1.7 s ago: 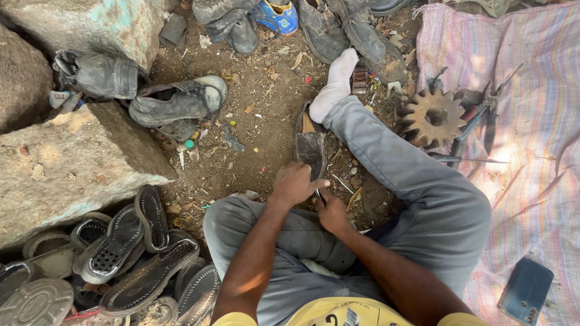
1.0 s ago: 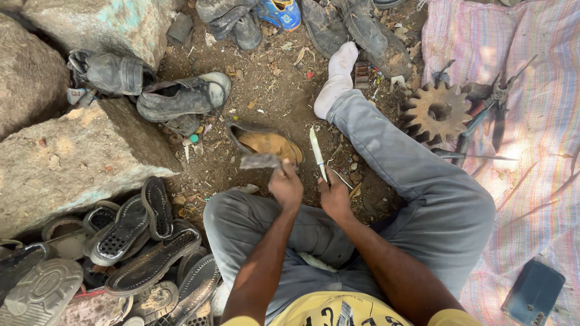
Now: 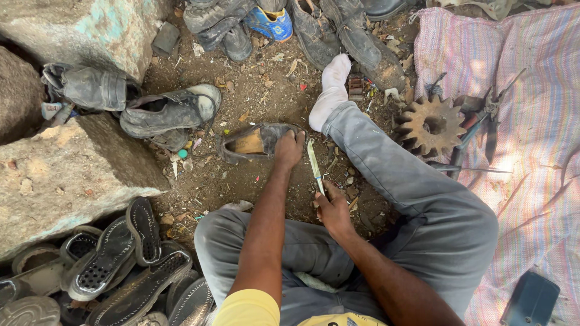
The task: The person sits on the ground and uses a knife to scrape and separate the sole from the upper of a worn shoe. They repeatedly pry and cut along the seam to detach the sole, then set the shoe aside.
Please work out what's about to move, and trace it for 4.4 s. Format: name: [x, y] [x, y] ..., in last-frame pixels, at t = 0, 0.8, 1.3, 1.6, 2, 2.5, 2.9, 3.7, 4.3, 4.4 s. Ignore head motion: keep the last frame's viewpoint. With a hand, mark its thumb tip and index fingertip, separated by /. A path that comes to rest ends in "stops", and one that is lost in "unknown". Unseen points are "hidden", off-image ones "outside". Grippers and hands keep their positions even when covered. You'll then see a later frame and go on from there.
knife with blue and white handle: [315, 169] [307, 149] [304, 151] [302, 152] [308, 157] [315, 165] [321, 155] [322, 154] [318, 152] [319, 157]
worn dark loafer with tan lining: [261, 142] [259, 139] [259, 137] [259, 142] [259, 139] [259, 142] [270, 158] stops
left hand: [303, 132]/[294, 140] [295, 135]/[292, 143] [291, 135]/[290, 137] [289, 137]/[291, 138] [287, 133]/[290, 140] [309, 139]/[301, 150] [306, 134]/[301, 147] [314, 142]/[304, 152] [300, 137]/[298, 149] [297, 138]/[296, 148]
right hand: [318, 195]/[318, 182] [323, 175]/[319, 151] [320, 184]/[317, 156] [311, 179]/[312, 153] [320, 194]/[321, 165] [323, 191]/[323, 166] [328, 176]/[327, 159] [328, 171]/[329, 156] [324, 170]/[324, 156] [329, 174]/[328, 160]

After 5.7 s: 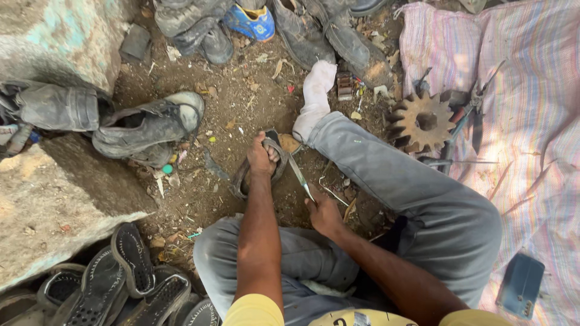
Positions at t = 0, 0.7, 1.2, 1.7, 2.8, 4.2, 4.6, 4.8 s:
knife with blue and white handle: [301, 178] [293, 158] [291, 165] [288, 205] [303, 172] [279, 206] [290, 209] [298, 196]
worn dark loafer with tan lining: [260, 166] [261, 161] [261, 164] [259, 165] [265, 150] [242, 151] [277, 152] [277, 143]
tan insole: [289, 142] [291, 139] [287, 142] [288, 149] [285, 137] [275, 148] [278, 146] [279, 144]
left hand: [261, 132]/[264, 144] [259, 132]/[261, 146] [254, 132]/[258, 146] [271, 134]/[272, 145] [280, 149]/[275, 156] [236, 147]/[242, 156] [274, 188]/[273, 185] [290, 178]/[284, 180]
right hand: [307, 195]/[307, 180] [295, 170]/[298, 154] [297, 185]/[299, 165] [298, 221]/[296, 205] [312, 193]/[311, 182] [289, 228]/[287, 212] [294, 221]/[293, 208] [300, 211]/[299, 198]

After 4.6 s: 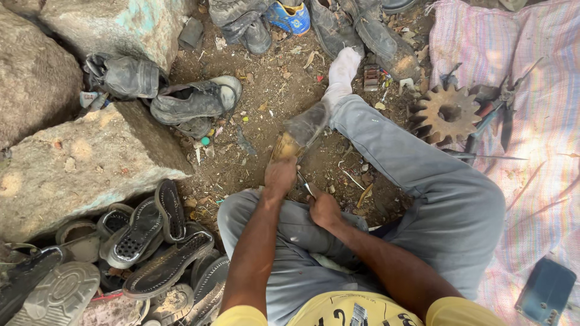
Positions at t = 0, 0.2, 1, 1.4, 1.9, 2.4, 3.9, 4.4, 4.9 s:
knife with blue and white handle: [306, 186] [315, 175] [316, 163] [315, 167] [322, 168] [308, 161] [306, 178] [303, 171] [307, 167]
worn dark loafer with tan lining: [299, 134] [300, 125] [293, 122] [293, 124] [278, 141] [273, 133] [269, 147] [274, 147] [279, 152]
black rubber shoe sole: [303, 135] [304, 133] [309, 126] [310, 123] [307, 129] [308, 123] [306, 130] [307, 130] [311, 131]
tan insole: [300, 128] [302, 126] [307, 120] [309, 119] [306, 125] [306, 118] [304, 126] [306, 126] [310, 129]
left hand: [294, 166]/[293, 164] [308, 156]/[303, 159] [301, 149]/[298, 155] [300, 150]/[297, 157] [278, 150]/[280, 157] [280, 152]/[277, 164] [272, 154]/[275, 153] [277, 155]/[280, 155] [277, 158]/[281, 151]
right hand: [309, 196]/[309, 185] [315, 188]/[315, 177] [316, 176]/[317, 165] [316, 179]/[316, 168] [326, 190]/[328, 174] [317, 187]/[316, 169] [309, 194]/[312, 185] [304, 191]/[303, 179] [314, 195]/[320, 171]

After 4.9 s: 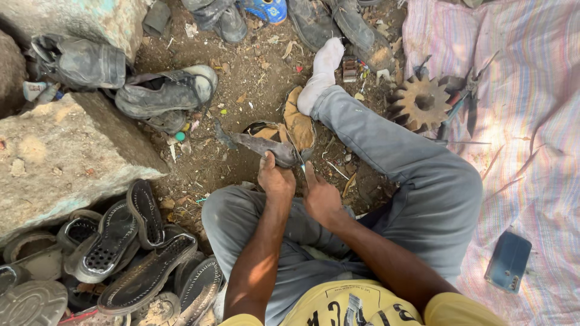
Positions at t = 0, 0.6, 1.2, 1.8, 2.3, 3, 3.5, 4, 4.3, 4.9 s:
knife with blue and white handle: [300, 160] [300, 169] [303, 154] [303, 173] [302, 146] [300, 110] [294, 130] [291, 147] [291, 155] [295, 169]
worn dark loafer with tan lining: [267, 145] [272, 141] [276, 142] [276, 145] [252, 143] [242, 151] [244, 155] [248, 163] [254, 161] [260, 179]
left hand: [267, 152]/[269, 144] [266, 153]/[269, 144] [266, 152]/[273, 141] [263, 155]/[268, 146] [296, 138]/[286, 128] [285, 128]/[282, 134] [284, 129]/[280, 135] [265, 135]/[265, 144] [258, 143]/[260, 148] [294, 178]/[303, 190]
right hand: [308, 188]/[313, 164] [316, 203]/[317, 174] [308, 184]/[313, 163] [312, 209]/[316, 182] [308, 203]/[306, 178] [313, 138]/[309, 133] [309, 159]/[306, 150] [307, 173]/[304, 158] [313, 181]/[304, 161] [320, 179]/[313, 172]

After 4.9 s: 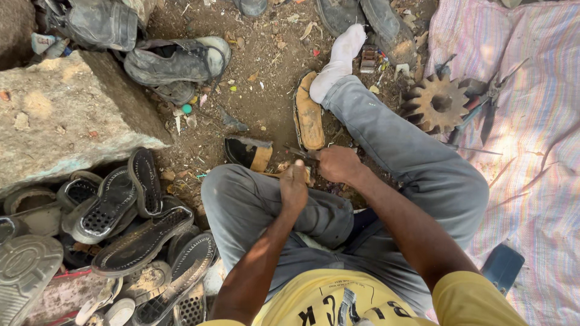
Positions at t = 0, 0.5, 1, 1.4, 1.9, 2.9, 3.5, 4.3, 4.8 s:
knife with blue and white handle: [305, 155] [344, 162] [330, 152] [324, 144] [332, 142] [332, 153] stops
worn dark loafer with tan lining: [263, 160] [255, 129] [242, 87] [242, 87] [242, 87] [242, 87] [242, 87] [256, 126] outside
black rubber shoe sole: [305, 114] [305, 114] [312, 100] [313, 109] [280, 116] [362, 186] [227, 160] [97, 288] [97, 288]
tan insole: [309, 111] [309, 111] [313, 94] [310, 92] [264, 97] [271, 92] [295, 102] [299, 128] hidden
left hand: [298, 164]/[306, 177] [265, 130]/[264, 138] [332, 129]/[305, 108] [315, 120]/[308, 118] [277, 120]/[275, 124] [256, 104]/[247, 103] [296, 122]/[285, 111] [296, 148]/[295, 147] [302, 134]/[299, 131]
right hand: [325, 168]/[318, 161] [350, 175]/[349, 161] [336, 162]/[335, 146] [341, 161]/[338, 144] [343, 159]/[346, 142] [384, 205]/[374, 202] [266, 216]/[259, 183] [313, 147]/[318, 128] outside

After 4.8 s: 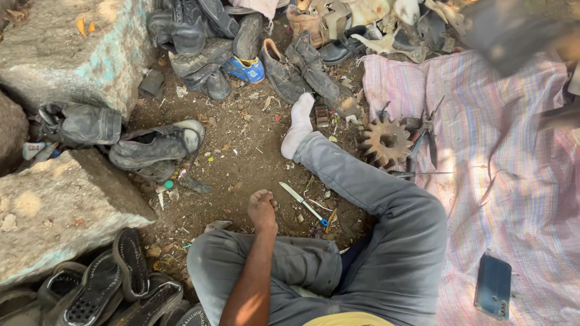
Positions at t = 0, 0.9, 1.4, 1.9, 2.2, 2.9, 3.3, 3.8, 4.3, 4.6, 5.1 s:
knife with blue and white handle: [304, 203] [304, 203] [304, 203] [304, 203] [295, 202] [304, 190] [300, 201] [290, 189] [278, 185] [279, 192] [273, 188]
dusty black lace-up shoe: [315, 71] [304, 74] [273, 78] [240, 176] [241, 175] [258, 174] [262, 169] [262, 168] [260, 165] stops
left hand: [270, 193]/[266, 191] [250, 177]/[259, 183] [238, 176]/[240, 177] [226, 188]/[217, 181] [226, 182]/[217, 176] [259, 191]/[259, 188] [266, 186]/[263, 185] [258, 193]/[260, 191] [255, 191]/[259, 190] [257, 191]/[259, 192] [261, 191]/[261, 191]
right hand: [459, 127]/[466, 116] [313, 102]/[324, 80] [301, 111]/[298, 88] [283, 178]/[270, 162] [303, 218]/[309, 207] [309, 203]/[314, 199] [301, 208]/[306, 205] [301, 200]/[303, 195] [292, 202]/[290, 190] [295, 207]/[296, 200] [286, 201]/[284, 190]

